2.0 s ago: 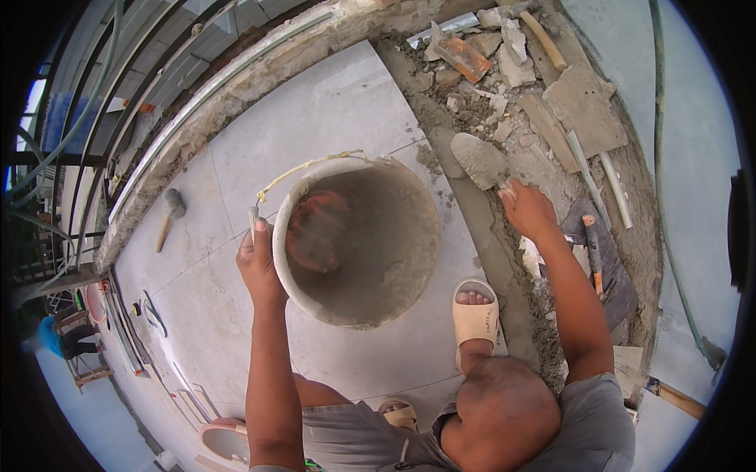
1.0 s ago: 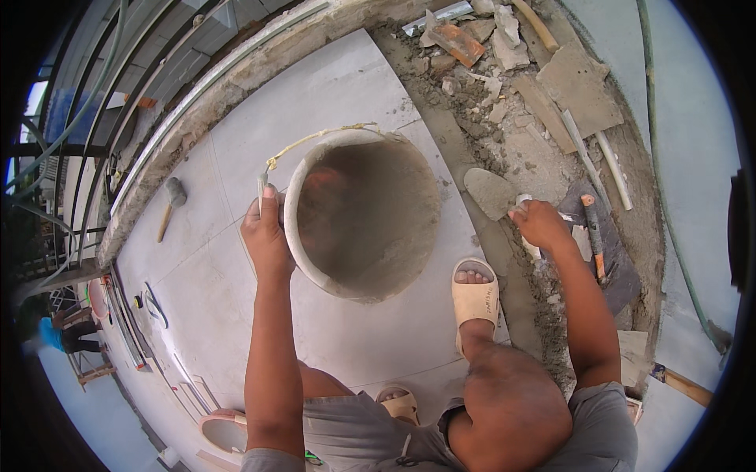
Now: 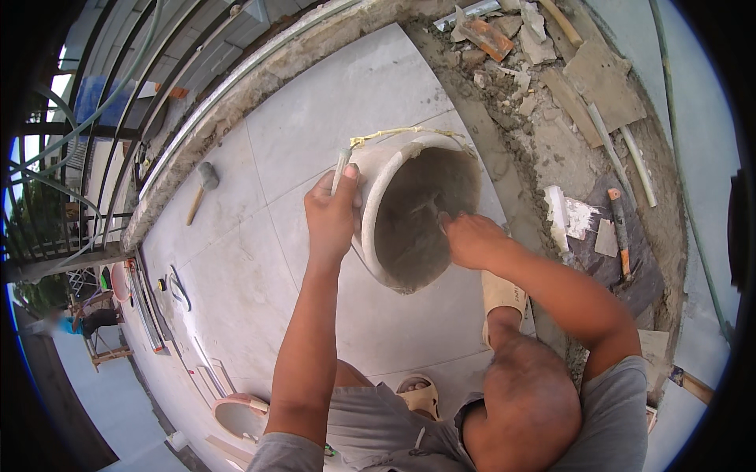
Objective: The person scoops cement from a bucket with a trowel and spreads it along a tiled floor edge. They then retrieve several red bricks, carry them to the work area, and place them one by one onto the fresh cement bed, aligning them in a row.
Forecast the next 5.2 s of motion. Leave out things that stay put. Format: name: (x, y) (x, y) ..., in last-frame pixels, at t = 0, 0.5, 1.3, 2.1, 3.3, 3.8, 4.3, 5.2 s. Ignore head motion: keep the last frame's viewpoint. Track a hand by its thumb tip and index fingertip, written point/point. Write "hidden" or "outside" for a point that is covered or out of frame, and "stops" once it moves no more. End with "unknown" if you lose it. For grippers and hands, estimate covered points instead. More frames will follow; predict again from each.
cement bucket with yellow-tied wire handle: (411, 211) (401, 207) (415, 191) (388, 178) (394, 179) (390, 178) (394, 181) (355, 203)
wooden-handled trowel: (425, 206) (430, 206) hidden (421, 203) (431, 29) (456, 64) (469, 77) (521, 96)
left hand: (353, 164)/(364, 185) (360, 163)/(371, 178) (362, 167)/(374, 167) (294, 175)/(315, 183) (298, 187)/(319, 200) (290, 185)/(310, 196) (291, 187)/(311, 198) (255, 216)/(278, 211)
right hand: (458, 235)/(447, 212) (455, 236)/(441, 211) (457, 213)/(462, 203) (474, 227)/(446, 226) (441, 31)/(444, 34) (465, 64)/(476, 74) (479, 91)/(484, 86) (525, 130)/(537, 125)

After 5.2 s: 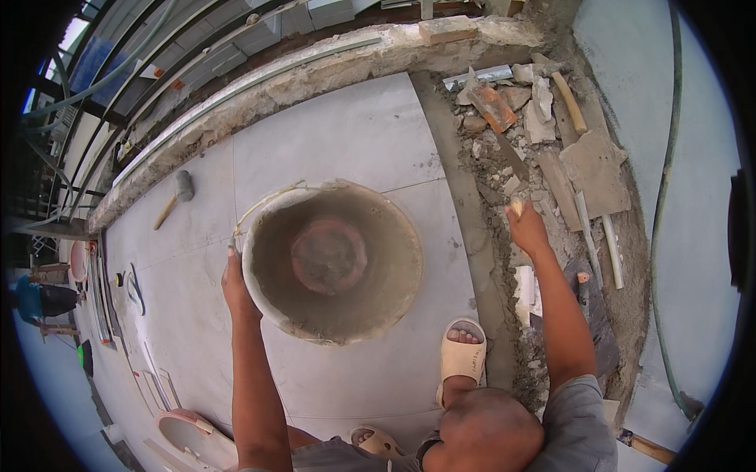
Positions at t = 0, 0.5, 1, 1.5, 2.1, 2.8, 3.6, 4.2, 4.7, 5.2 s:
cement bucket with yellow-tied wire handle: (332, 262) (317, 264) (317, 264) (317, 264) (317, 264) (317, 264) (317, 264) (317, 264) (317, 264) hidden
wooden-handled trowel: (514, 175) (498, 128) (552, 329) (527, 393) (529, 315) (476, 121) (533, 196) (484, 310) hidden hidden
left hand: (229, 251)/(252, 250) (239, 292)/(254, 279) (288, 318)/(279, 307) (306, 308)/(285, 301) (316, 320)/(311, 302) (322, 330)/(317, 313) (322, 327)/(310, 309) outside outside (130, 452)/(150, 460)
right hand: (511, 210)/(523, 205) (510, 150)/(514, 150) (551, 355)/(558, 351) (523, 410)/(526, 409) (521, 346)/(520, 335) (477, 139)/(484, 138) (544, 222)/(553, 211) outside/(540, 431) (288, 471)/(323, 466) (81, 314)/(80, 309)

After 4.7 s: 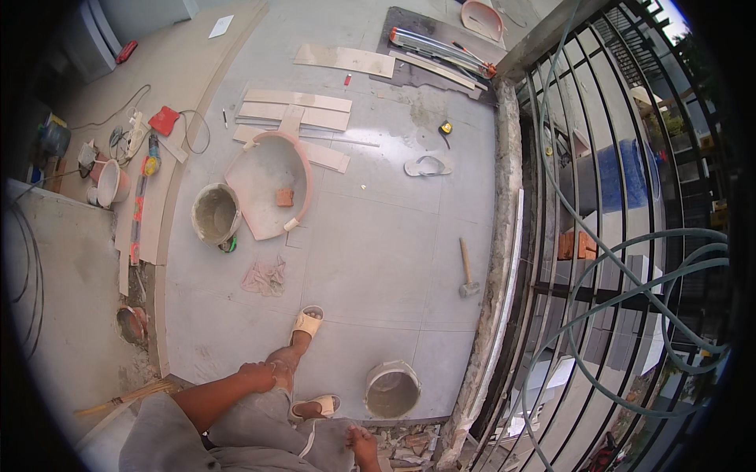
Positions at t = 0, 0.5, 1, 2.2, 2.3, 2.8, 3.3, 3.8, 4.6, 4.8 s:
left hand: (275, 382)/(270, 368) (314, 300)/(302, 301) (311, 212)/(303, 219) (296, 7)/(292, 15) (298, 2)/(293, 10) outside outside outside outside outside
right hand: (349, 431)/(345, 432) (435, 310)/(437, 326) (432, 142)/(430, 151) outside outside outside outside outside outside/(537, 1) (540, 11)/(537, 12)

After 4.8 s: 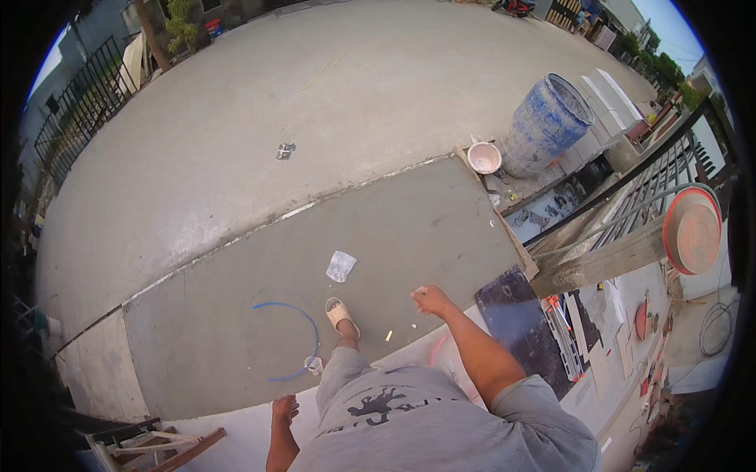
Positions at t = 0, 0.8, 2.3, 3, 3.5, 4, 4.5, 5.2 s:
left hand: (294, 395)/(296, 396) (326, 200)/(322, 206) (408, 65)/(402, 69) (517, 66)/(513, 66) (534, 106)/(526, 108) (541, 125)/(532, 128) (541, 122)/(535, 129) (535, 114)/(529, 122)
right hand: (414, 296)/(416, 300) (435, 216)/(435, 223) (499, 92)/(497, 95) (508, 101)/(505, 102) (530, 118)/(524, 126) (539, 128)/(533, 135) (532, 134)/(529, 138) (530, 133)/(528, 138)

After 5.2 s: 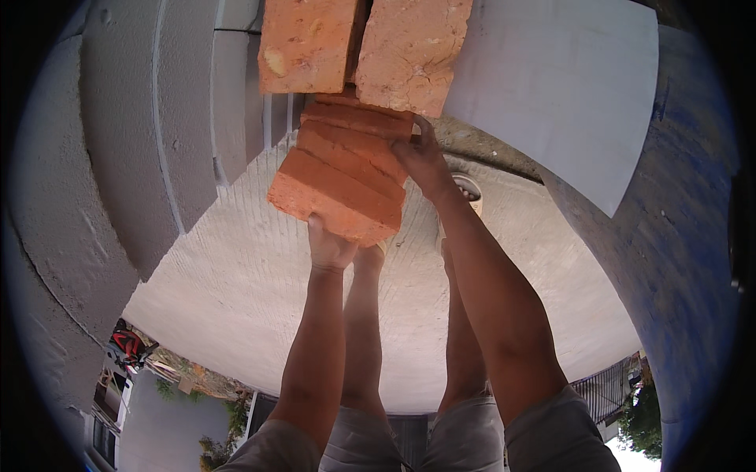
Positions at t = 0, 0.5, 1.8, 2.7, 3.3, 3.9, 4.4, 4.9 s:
stack of red bricks: (345, 171) (342, 174) (352, 190) outside (627, 440) (693, 382) hidden hidden
left hand: (311, 220)/(333, 180) (289, 229)/(321, 190) (286, 239)/(321, 208) outside (642, 461)/(639, 433) unknown
right hand: (396, 131)/(407, 117) (368, 115)/(397, 100) (381, 159)/(388, 143) outside (617, 436)/(617, 421) (676, 391)/(678, 375) unknown

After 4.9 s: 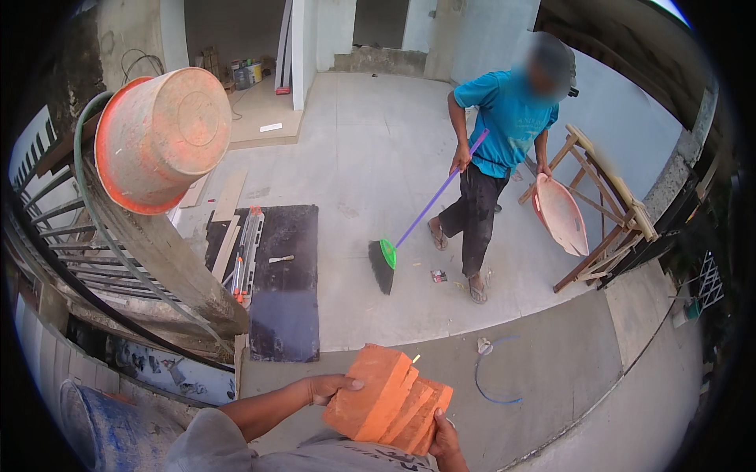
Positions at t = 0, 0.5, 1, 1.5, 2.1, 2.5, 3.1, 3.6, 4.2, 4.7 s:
stack of red bricks: (389, 402) (379, 252) (363, 152) (323, 119) (252, 115) (207, 124) (147, 150) (112, 163) (99, 162) (103, 158)
left hand: (360, 382)/(372, 385) (353, 230)/(363, 247) (346, 131)/(355, 146) (309, 102)/(315, 116) (240, 103)/(246, 117) (196, 120)/(201, 132) (134, 150)/(142, 160) (99, 164)/(106, 172) (88, 162)/(95, 168) (93, 156)/(99, 163)
right hand: (437, 409)/(423, 403) (421, 245)/(408, 255) (393, 147)/(383, 158) (343, 110)/(339, 121) (265, 106)/(264, 118) (209, 117)/(212, 128) (153, 140)/(157, 150) (119, 155)/(122, 164) (107, 153)/(109, 159) (111, 152)/(113, 158)

